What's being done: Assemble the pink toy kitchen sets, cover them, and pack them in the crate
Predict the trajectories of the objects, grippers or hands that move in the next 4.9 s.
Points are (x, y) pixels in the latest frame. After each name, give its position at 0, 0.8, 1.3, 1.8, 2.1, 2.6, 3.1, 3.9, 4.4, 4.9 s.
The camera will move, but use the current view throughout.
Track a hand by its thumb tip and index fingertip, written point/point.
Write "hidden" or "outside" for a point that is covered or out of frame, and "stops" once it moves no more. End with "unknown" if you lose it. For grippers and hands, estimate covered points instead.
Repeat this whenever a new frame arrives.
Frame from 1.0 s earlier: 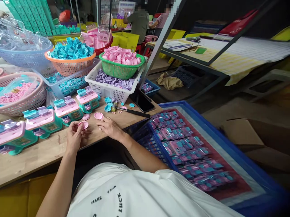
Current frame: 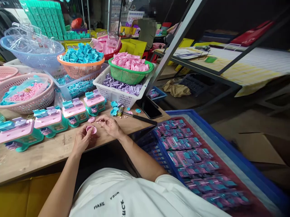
pink toy plate: (92, 130) (90, 129) (90, 125) (91, 120) (90, 103) (91, 103) (91, 102) stops
pink toy plate: (105, 119) (105, 119) (105, 119) (105, 119) (105, 119) (105, 119) (105, 119) (101, 110) (96, 118) (96, 123)
left hand: (94, 127)/(94, 129) (93, 129)/(94, 132) (93, 131)/(93, 131) (91, 120)/(95, 124) (86, 107)/(89, 101) (85, 106)/(90, 101) (88, 104)/(90, 101) (100, 111)/(99, 112) (99, 114)/(98, 118) (99, 119)/(98, 120)
right hand: (98, 123)/(95, 123) (91, 128)/(91, 130) (91, 129)/(92, 134) (93, 124)/(90, 121) (93, 102)/(92, 102) (92, 101)/(93, 102) (93, 102)/(92, 103) (129, 67)/(130, 62) (129, 59)/(130, 64) (125, 64)/(128, 70)

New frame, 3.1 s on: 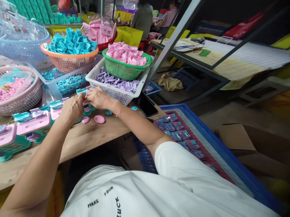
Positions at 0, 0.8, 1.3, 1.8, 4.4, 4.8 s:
pink toy plate: (99, 119) (95, 111) (89, 119) (90, 125) (88, 130) (88, 130)
handful of pink toy plates: hidden hidden hidden hidden (127, 45) (122, 65)
left hand: (79, 104)/(82, 101) (94, 111)/(93, 112) (93, 116)/(92, 120) (93, 122)/(93, 122) unknown
right hand: (86, 101)/(85, 103) (125, 61)/(125, 55) (125, 51)/(125, 58) (120, 58)/(123, 65) (131, 44)/(127, 41) unknown

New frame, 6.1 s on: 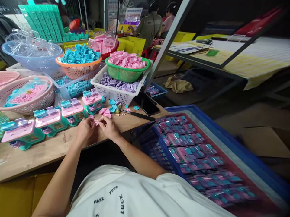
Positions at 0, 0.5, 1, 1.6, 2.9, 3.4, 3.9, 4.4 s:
pink toy plate: (92, 122) (90, 124) (93, 127) (95, 127) (64, 116) (66, 115) (69, 115) (70, 111)
left hand: (96, 123)/(94, 123) (95, 124)/(90, 122) (97, 125)/(94, 125) (95, 125)/(94, 125) (55, 115)/(59, 116) (61, 120)/(69, 114) (62, 120)/(71, 115) (68, 118)/(71, 115)
right hand: (98, 122)/(99, 123) (97, 125)/(98, 127) (99, 125)/(99, 126) (99, 125)/(100, 126) (69, 115)/(70, 115) (70, 115)/(70, 115) (71, 114)/(72, 114) (78, 113)/(74, 111)

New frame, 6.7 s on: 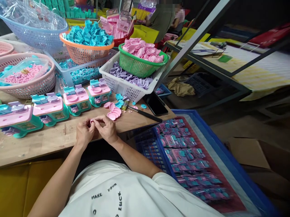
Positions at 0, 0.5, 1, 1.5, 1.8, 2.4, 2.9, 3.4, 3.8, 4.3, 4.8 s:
pink toy plate: (92, 122) (92, 123) (68, 120) (40, 113) (40, 114) (40, 111) (39, 109) stops
pink toy plate: hidden hidden hidden hidden hidden hidden hidden (102, 106) (102, 108) (95, 120) (88, 122)
left hand: (94, 122)/(95, 124) (92, 123)/(92, 125) (62, 120)/(66, 126) (33, 118)/(41, 112) (31, 116)/(36, 109) (35, 117)/(37, 108) (96, 111)/(100, 105) (103, 108)/(102, 108) (104, 108)/(103, 106) (94, 118)/(94, 117) (90, 119)/(86, 122)
right hand: (94, 121)/(94, 121) (92, 121)/(92, 120) (72, 124)/(71, 124) (42, 113)/(44, 114) (40, 111)/(42, 113) (37, 113)/(39, 112) (109, 115)/(108, 109) (127, 107)/(125, 106) (125, 109)/(125, 110) (124, 113)/(123, 115) (124, 115)/(125, 117)

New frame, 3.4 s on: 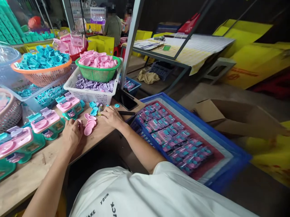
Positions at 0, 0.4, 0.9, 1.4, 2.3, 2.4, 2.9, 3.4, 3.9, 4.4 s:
pink toy plate: (80, 122) (80, 124) (76, 138) (66, 145) (63, 147) (65, 147) (68, 144) stops
left hand: (81, 124)/(81, 124) (82, 124)/(81, 121) (74, 137)/(75, 136) (65, 141)/(65, 144) (60, 146)/(66, 146) (61, 146)/(67, 145) (68, 143)/(72, 144) (68, 144)/(73, 140) stops
right hand: (103, 115)/(101, 115) (102, 118)/(103, 118) (102, 121)/(103, 123) (103, 124)/(105, 125) (98, 128)/(101, 130) (99, 128)/(101, 129) (87, 133)/(90, 134) (68, 146)/(70, 149) stops

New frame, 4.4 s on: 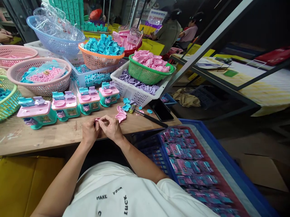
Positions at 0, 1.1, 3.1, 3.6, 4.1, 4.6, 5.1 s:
pink toy plate: (97, 121) hidden (34, 107) stops
left hand: (97, 121)/(100, 118) (12, 112)/(23, 116) outside unknown
right hand: (100, 121)/(100, 123) (39, 119)/(43, 120) unknown

